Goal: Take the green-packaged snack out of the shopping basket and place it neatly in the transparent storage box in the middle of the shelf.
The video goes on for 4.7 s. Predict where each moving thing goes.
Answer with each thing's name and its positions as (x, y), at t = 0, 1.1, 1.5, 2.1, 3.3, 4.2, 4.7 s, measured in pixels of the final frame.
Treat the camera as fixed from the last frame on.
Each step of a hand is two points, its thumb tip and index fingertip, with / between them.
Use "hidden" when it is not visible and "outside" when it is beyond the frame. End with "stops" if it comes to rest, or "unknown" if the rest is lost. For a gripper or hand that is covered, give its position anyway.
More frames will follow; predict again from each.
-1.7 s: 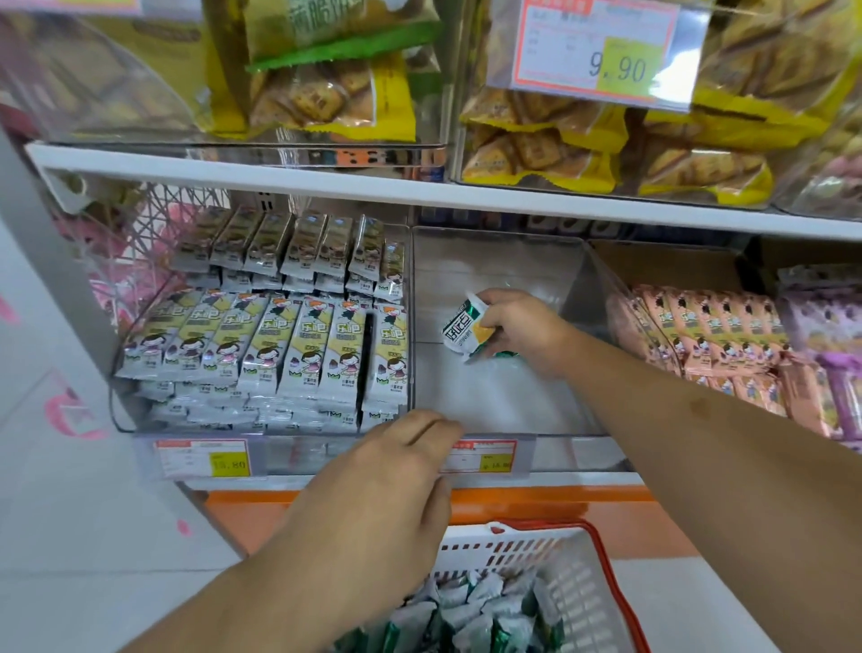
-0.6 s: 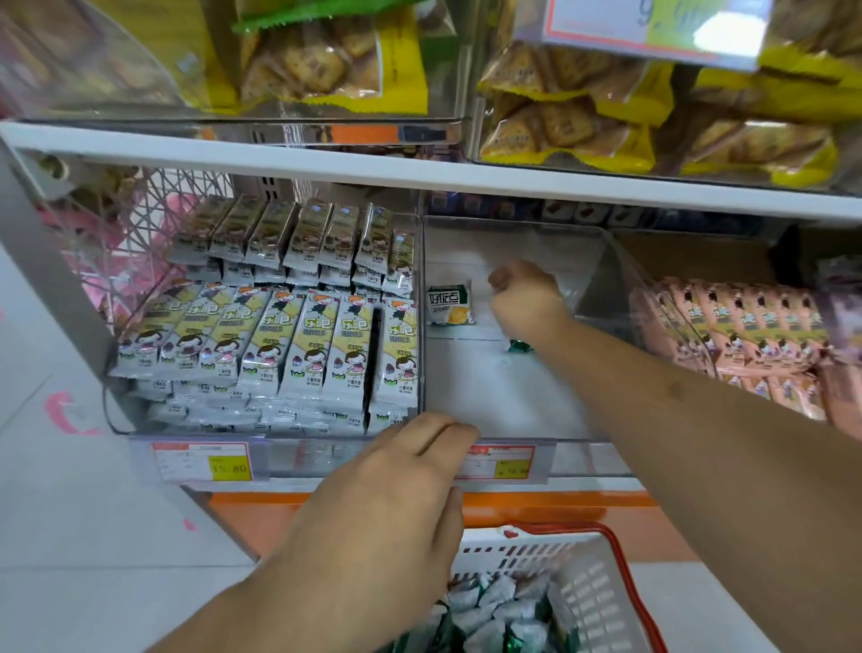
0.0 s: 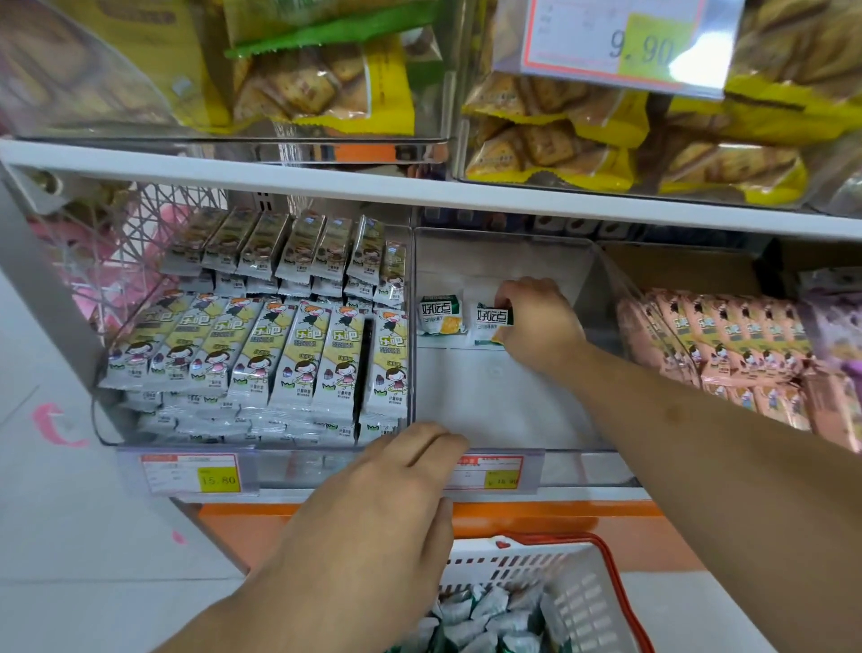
long yellow and silver snack packet: hidden (379, 621) (379, 621) (358, 634) outside (409, 345) (397, 247)
left hand: (464, 484)/(493, 413) (388, 566)/(403, 515) outside/(251, 633) outside/(250, 605) (365, 615)/(357, 564) (279, 457)/(296, 423) (277, 456)/(298, 418)
right hand: (511, 335)/(504, 314) (506, 473)/(506, 470) (407, 652)/(401, 600) (379, 646)/(378, 595) (408, 639)/(458, 620) (395, 375)/(414, 306) (381, 263)/(388, 222)

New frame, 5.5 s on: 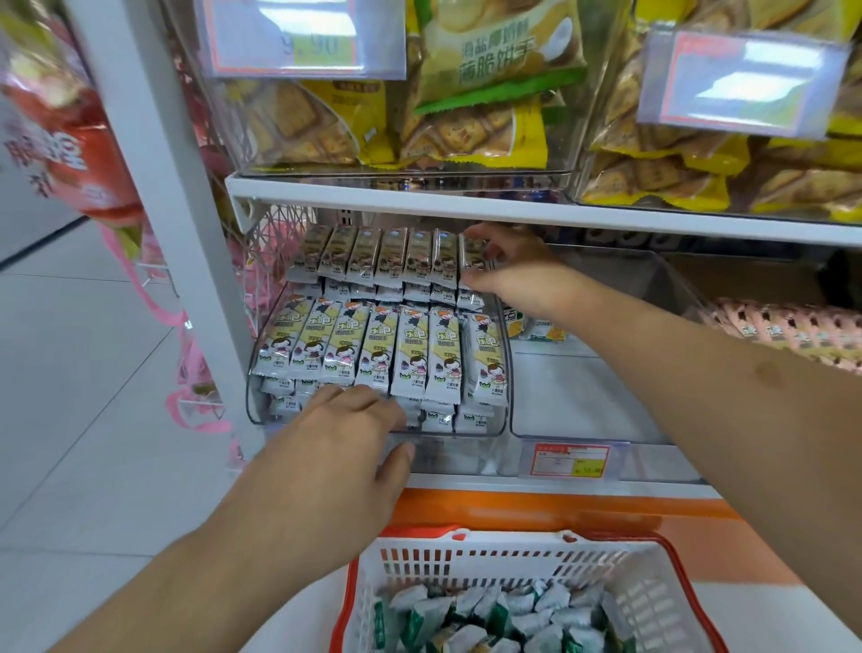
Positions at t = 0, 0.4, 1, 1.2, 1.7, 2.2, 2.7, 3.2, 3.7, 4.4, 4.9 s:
green and white snack packet: hidden hidden outside outside outside (630, 580) (648, 374) (605, 329) (608, 320) (601, 323) (601, 323)
left hand: (415, 429)/(418, 397) (417, 430)/(421, 397) (398, 619)/(388, 576) outside/(337, 581) outside/(343, 631) (632, 573)/(606, 533) (641, 369)/(621, 348) (601, 327)/(589, 310) (608, 323)/(599, 294) (529, 615)/(522, 590) outside
right hand: (460, 273)/(461, 233) (471, 277)/(484, 238) (548, 632)/(532, 626) outside outside (633, 623)/(618, 541) (721, 386)/(726, 322) (711, 382)/(729, 313) (702, 388)/(717, 320) (686, 540)/(673, 507) outside/(528, 628)

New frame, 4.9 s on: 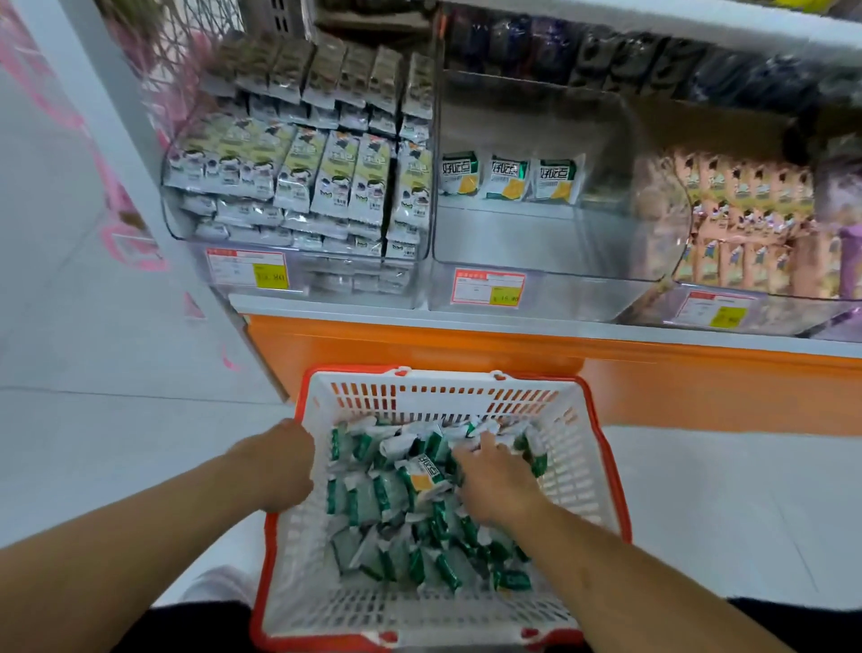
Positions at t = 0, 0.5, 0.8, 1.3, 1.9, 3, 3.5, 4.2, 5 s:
green and white snack packet: (467, 451) (457, 444) (485, 397) (507, 270) (469, 191) (462, 187) stops
green and white snack packet: hidden hidden hidden hidden hidden hidden (491, 463) (499, 457) (567, 218)
left hand: (307, 477)/(293, 457) (405, 434)/(371, 434) (501, 408)/(489, 380) (500, 294)/(503, 271) (493, 240)/(497, 245) (449, 314)/(446, 334) (304, 450)/(295, 433) (384, 411)/(364, 415) (532, 267)/(524, 216)
right hand: (473, 482)/(457, 445) (483, 449)/(479, 439) (510, 394)/(499, 352) (523, 273)/(547, 246) (475, 186)/(492, 176) (525, 262)/(530, 267) (488, 483)/(501, 455) (513, 462)/(491, 438) (560, 236)/(576, 200)

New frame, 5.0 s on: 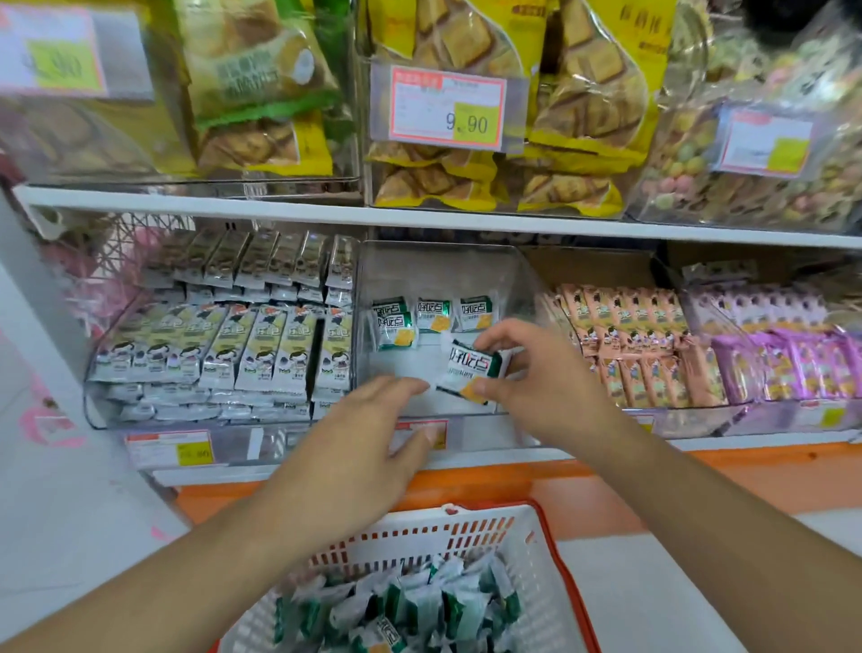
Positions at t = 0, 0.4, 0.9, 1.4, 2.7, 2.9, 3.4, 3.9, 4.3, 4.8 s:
green and white snack packet: (470, 372) (443, 329) (430, 327) stops
green and white snack packet: hidden hidden hidden hidden (449, 512) (435, 479) (490, 333) (487, 322) (489, 323) (482, 326)
left hand: (441, 425)/(433, 373) (429, 410)/(433, 381) (426, 412)/(433, 385) (406, 450)/(420, 434) (459, 575)/(437, 500) (454, 517)/(435, 456) (492, 360)/(474, 315) (473, 334)/(480, 299) (502, 353)/(489, 305) (457, 521)/(456, 501)
right hand: (469, 384)/(476, 353) (453, 340)/(450, 318) (436, 332)/(430, 304) (472, 376)/(472, 372) (461, 525)/(435, 471) (438, 501)/(428, 448) (558, 371)/(549, 347) (560, 367)/(553, 345) (557, 372)/(553, 349) (541, 460)/(525, 467)

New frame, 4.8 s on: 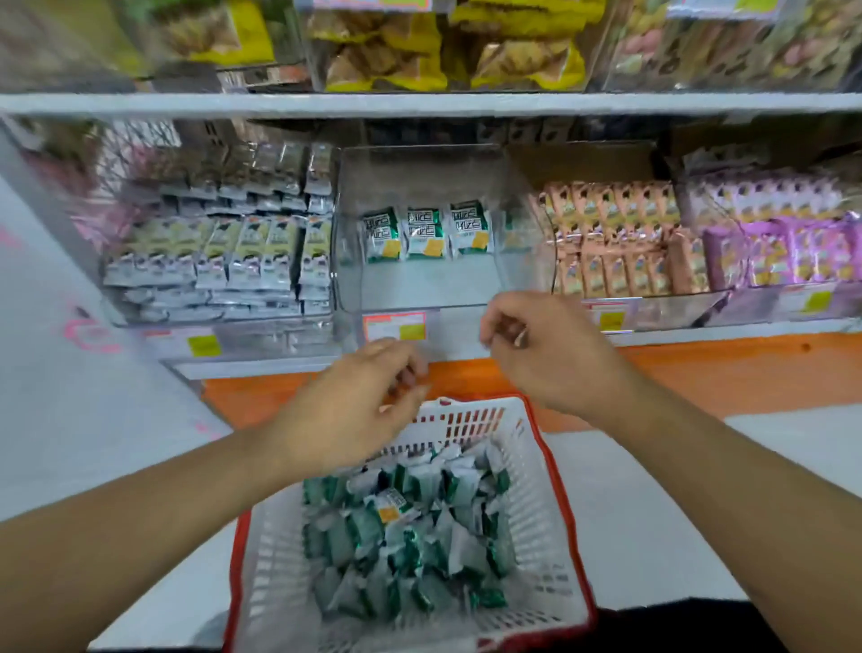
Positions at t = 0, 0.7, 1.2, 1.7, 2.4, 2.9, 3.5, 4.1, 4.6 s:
green and white snack packet: hidden (451, 477) (400, 417) (416, 285) (379, 244) stops
green and white snack packet: hidden hidden hidden hidden hidden hidden (429, 481) (422, 492) (400, 411)
left hand: (425, 391)/(426, 377) (300, 486)/(282, 485) (383, 440)/(375, 433) (369, 314)/(369, 298) (375, 311)/(383, 290) (371, 318)/(383, 289) (272, 472)/(272, 433) (259, 492)/(256, 448) (398, 415)/(379, 402)
right hand: (503, 340)/(486, 345) (462, 495)/(459, 492) (413, 439)/(392, 394) (413, 292)/(430, 271) (374, 249)/(390, 228) (386, 251)/(408, 220) (440, 497)/(423, 460) (436, 494)/(435, 488) (406, 424)/(407, 392)

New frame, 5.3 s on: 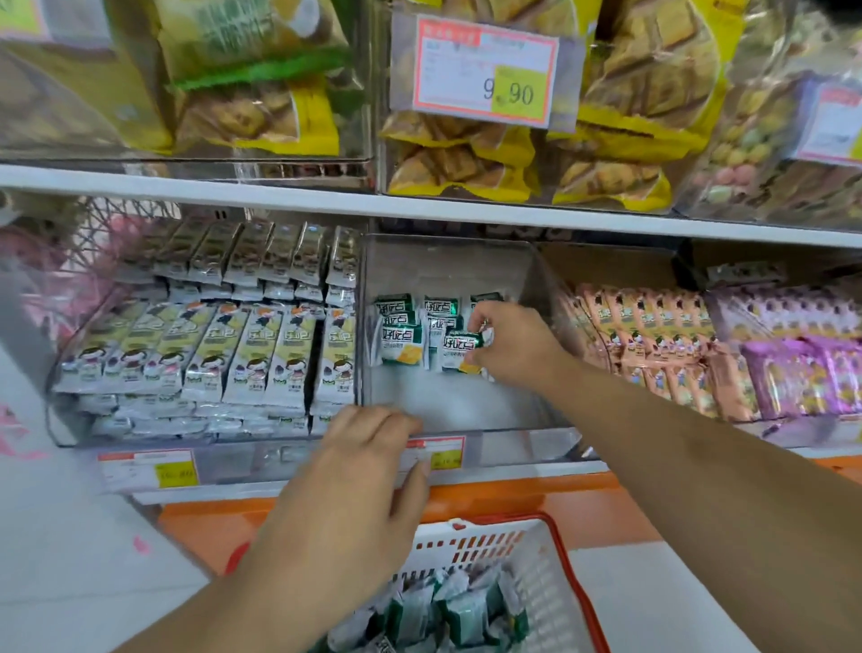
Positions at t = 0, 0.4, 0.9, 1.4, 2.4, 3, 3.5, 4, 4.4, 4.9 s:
green and white snack packet: (462, 351) (442, 343) (450, 346) stops
green and white snack packet: hidden hidden hidden (451, 633) (465, 596) (500, 396) (499, 345) stops
left hand: (434, 453)/(433, 410) (428, 469)/(432, 436) (405, 479)/(423, 435) (258, 641)/(244, 566) (423, 627)/(401, 569) (502, 399)/(487, 381) (504, 340)/(493, 321) (499, 340)/(488, 316) (525, 438)/(535, 432) outside/(226, 616)
right hand: (466, 355)/(473, 334) (452, 349)/(452, 320) (465, 351)/(486, 317) outside (473, 621)/(457, 578) (571, 386)/(557, 349) (617, 392)/(593, 330) (614, 397)/(588, 339) (613, 399)/(601, 364) outside/(458, 589)

